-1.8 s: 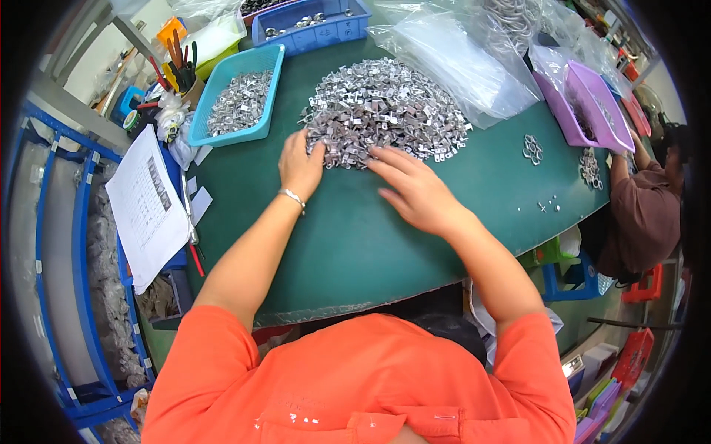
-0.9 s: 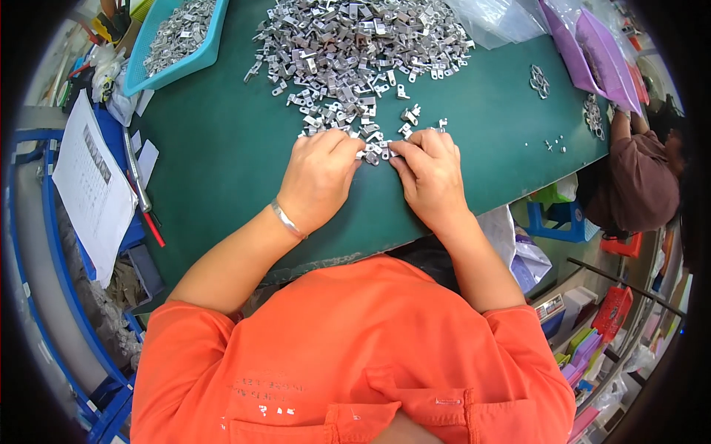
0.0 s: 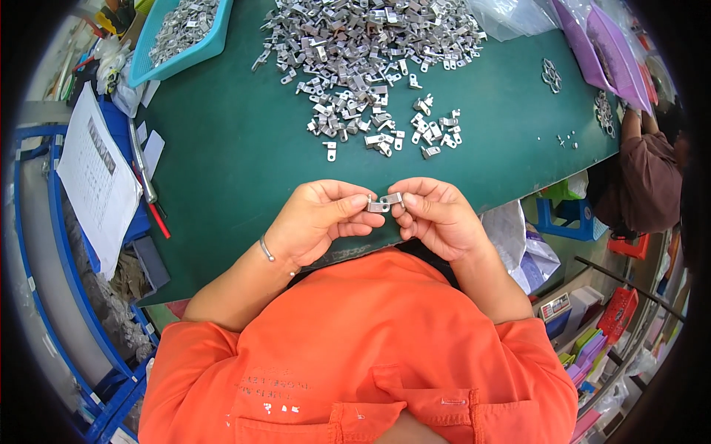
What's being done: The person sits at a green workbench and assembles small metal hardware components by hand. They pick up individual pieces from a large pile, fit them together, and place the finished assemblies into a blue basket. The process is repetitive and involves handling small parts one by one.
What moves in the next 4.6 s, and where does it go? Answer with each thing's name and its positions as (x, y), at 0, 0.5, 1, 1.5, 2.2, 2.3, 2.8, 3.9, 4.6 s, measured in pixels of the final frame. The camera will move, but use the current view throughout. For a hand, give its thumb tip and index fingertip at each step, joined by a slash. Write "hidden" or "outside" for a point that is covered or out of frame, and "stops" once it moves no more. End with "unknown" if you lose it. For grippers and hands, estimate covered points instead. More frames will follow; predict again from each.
small metal angle bracket: (378, 206) (356, 219) stops
small metal angle bracket: hidden hidden (359, 167) (361, 206) (360, 207) (360, 207) hidden hidden hidden
small metal angle bracket: hidden hidden (384, 142) (369, 198) (365, 199) (365, 199) hidden hidden hidden
small metal angle bracket: hidden hidden hidden hidden (367, 172) (368, 175) (354, 169) (344, 173) (339, 174)
small metal angle bracket: hidden hidden hidden hidden (389, 176) (389, 179) (366, 205) hidden hidden
left hand: (359, 196)/(369, 195) (364, 163)/(369, 149) (358, 172)/(356, 161) (352, 205)/(349, 198) (354, 170)/(359, 154) (352, 174)/(357, 158) (337, 173)/(338, 154) (331, 177)/(333, 162) (323, 174)/(326, 164)
right hand: (410, 195)/(394, 187) (397, 160)/(401, 154) (395, 152)/(397, 144) (388, 202)/(387, 198) (398, 169)/(391, 158) (397, 173)/(390, 161) (376, 209)/(373, 182) (393, 140)/(391, 132) (388, 171)/(382, 167)

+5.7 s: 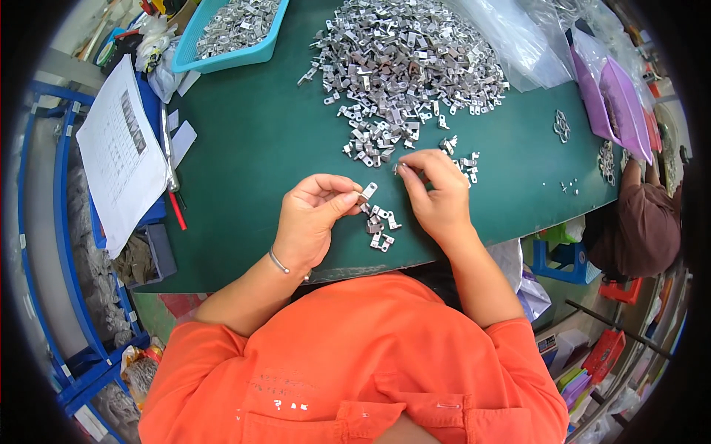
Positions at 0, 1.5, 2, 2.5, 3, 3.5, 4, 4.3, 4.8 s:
small metal angle bracket: hidden (439, 175) (420, 196) hidden hidden hidden hidden hidden hidden
small metal angle bracket: hidden hidden hidden (358, 158) (356, 158) (364, 179) hidden hidden hidden
small metal angle bracket: hidden hidden hidden hidden (378, 156) (396, 181) hidden hidden hidden
small metal angle bracket: hidden hidden hidden hidden hidden hidden (361, 148) (354, 162) (368, 196)
small metal angle bracket: hidden hidden hidden hidden hidden hidden (374, 155) (388, 169) hidden
left hand: (351, 194)/(347, 185) (341, 115)/(333, 100) (349, 145)/(353, 137) (347, 158)/(352, 150) (340, 153)/(355, 151) (354, 170)/(362, 168) (355, 155)/(352, 150) (344, 152)/(348, 148) (362, 186)/(366, 178)
right hand: (404, 169)/(404, 161) (440, 178)/(444, 170) (428, 199)/(427, 188) (396, 167)/(399, 159) (385, 163)/(390, 155) (404, 176)/(398, 165) (383, 160)/(383, 155) (396, 170)/(394, 169) (396, 159)/(395, 156)

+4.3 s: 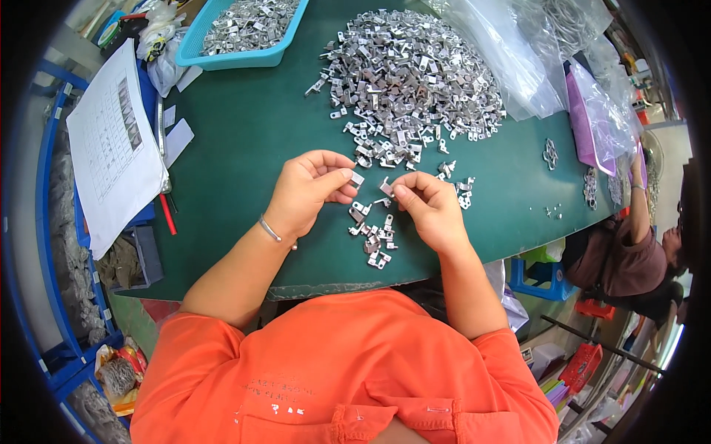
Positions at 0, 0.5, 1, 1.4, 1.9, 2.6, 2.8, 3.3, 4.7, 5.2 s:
small metal angle bracket: (355, 179) (366, 213) hidden hidden hidden hidden hidden hidden hidden hidden
small metal angle bracket: hidden hidden (360, 172) (363, 172) (377, 193) hidden hidden hidden hidden hidden
small metal angle bracket: hidden hidden hidden hidden hidden hidden hidden (356, 164) (375, 175) (369, 219)
left hand: (347, 168)/(350, 164) (361, 202)/(365, 195) (353, 167)/(356, 165) (353, 168)/(359, 164) (367, 186)/(375, 185) (307, 85)/(304, 78) (352, 161)/(347, 148) (346, 155)/(356, 159) (362, 168)/(365, 158) (365, 209)/(368, 205)
right hand: (395, 189)/(393, 188) (396, 178)/(396, 175) (396, 194)/(394, 191) (402, 162)/(407, 150) (384, 201)/(389, 189) (403, 177)/(399, 170) (403, 189)/(396, 187) (390, 159)/(395, 154) (427, 177)/(411, 184) (379, 158)/(382, 148)

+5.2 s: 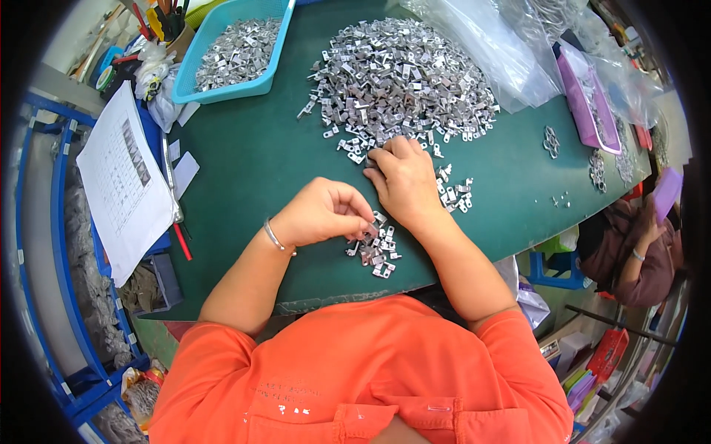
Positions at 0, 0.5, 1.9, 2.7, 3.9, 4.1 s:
small metal angle bracket: hidden hidden hidden (354, 157) (366, 175) (365, 197)
left hand: (365, 222)/(368, 217) (353, 172)/(356, 155) (363, 207)/(369, 200) (348, 159)/(346, 150) (359, 187)/(360, 176) (361, 197)/(364, 186)
right hand: (375, 170)/(376, 160) (384, 172)/(382, 160) (401, 211)/(396, 204) (400, 208)/(392, 203) (400, 168)/(408, 164) (397, 185)/(402, 184)

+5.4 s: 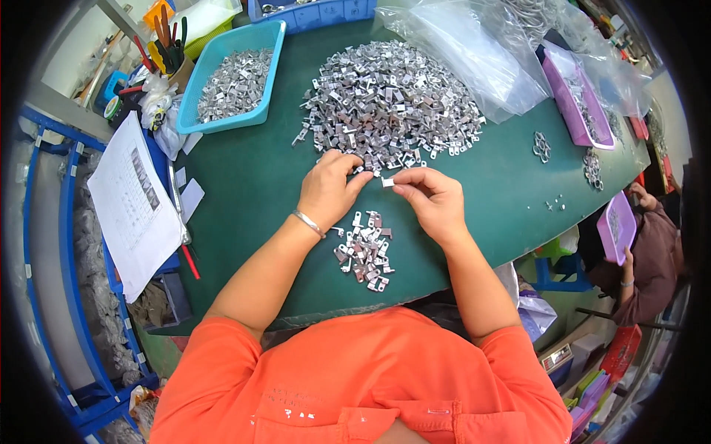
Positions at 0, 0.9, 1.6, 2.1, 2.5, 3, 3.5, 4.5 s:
small metal angle bracket: (388, 182) (385, 200) hidden hidden hidden hidden hidden hidden
small metal angle bracket: hidden hidden hidden (369, 185) (364, 221) hidden hidden hidden
small metal angle bracket: hidden hidden hidden hidden hidden (365, 174) (362, 193) hidden
left hand: (362, 172)/(355, 164) (360, 204)/(365, 197) (371, 207)/(376, 194) (362, 184)/(362, 172) (355, 214)/(358, 207) (361, 175)/(359, 165) (357, 193)/(363, 186) (237, 116)/(240, 109)
right hand: (396, 188)/(395, 180) (394, 201)/(392, 193) (413, 180)/(408, 173) (399, 180)/(398, 176) (390, 213)/(388, 207) (392, 181)/(391, 169) (399, 170)/(398, 168) (404, 180)/(406, 178)

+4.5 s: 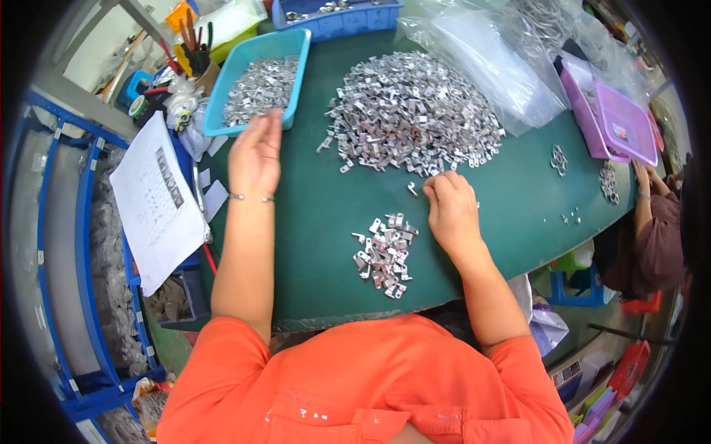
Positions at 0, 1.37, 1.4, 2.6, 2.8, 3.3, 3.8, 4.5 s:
small metal angle bracket: hidden (452, 246) (448, 250) (431, 280) stops
left hand: (264, 121)/(267, 115) (441, 225)/(445, 215) (440, 226)/(444, 216) (431, 239)/(438, 222) (414, 248)/(423, 240) (443, 207)/(445, 200) (406, 238)/(414, 238) (439, 240)/(445, 230)
right hand: (426, 190)/(428, 188) (452, 250)/(458, 241) (448, 255)/(454, 246) (448, 237)/(448, 237) (472, 219)/(471, 212) (483, 223)/(479, 215) (467, 247)/(467, 241) (479, 227)/(481, 220)

